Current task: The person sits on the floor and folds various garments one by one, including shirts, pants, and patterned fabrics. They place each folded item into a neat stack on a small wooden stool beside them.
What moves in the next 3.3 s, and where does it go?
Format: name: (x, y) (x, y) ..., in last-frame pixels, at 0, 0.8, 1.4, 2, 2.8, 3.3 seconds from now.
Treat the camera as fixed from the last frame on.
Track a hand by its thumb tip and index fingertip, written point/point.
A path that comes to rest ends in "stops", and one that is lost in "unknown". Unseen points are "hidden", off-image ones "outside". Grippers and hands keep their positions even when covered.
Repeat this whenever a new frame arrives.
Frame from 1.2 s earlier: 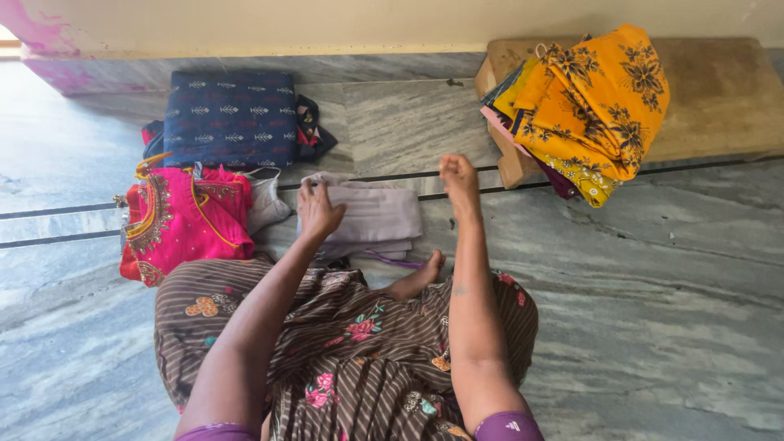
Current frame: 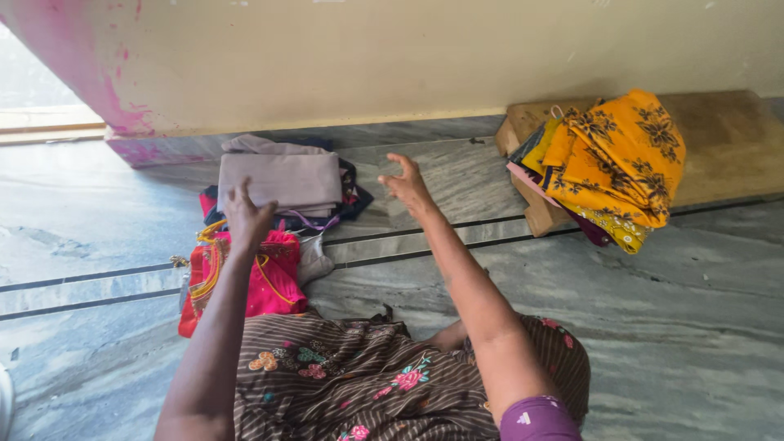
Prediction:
orange fabric with black floral print: (619, 157) (628, 152) (598, 102) (370, 262) (387, 247) (395, 254)
left hand: (275, 203)/(246, 177) (328, 253)/(331, 246) (350, 261)/(349, 248) (348, 270)/(346, 264) (355, 291)/(380, 271) (384, 303)/(378, 271)
right hand: (381, 178)/(391, 155) (671, 184)/(664, 192) (589, 136)/(625, 88) (367, 292)/(366, 284) (470, 236)/(462, 240) (435, 260)/(436, 256)

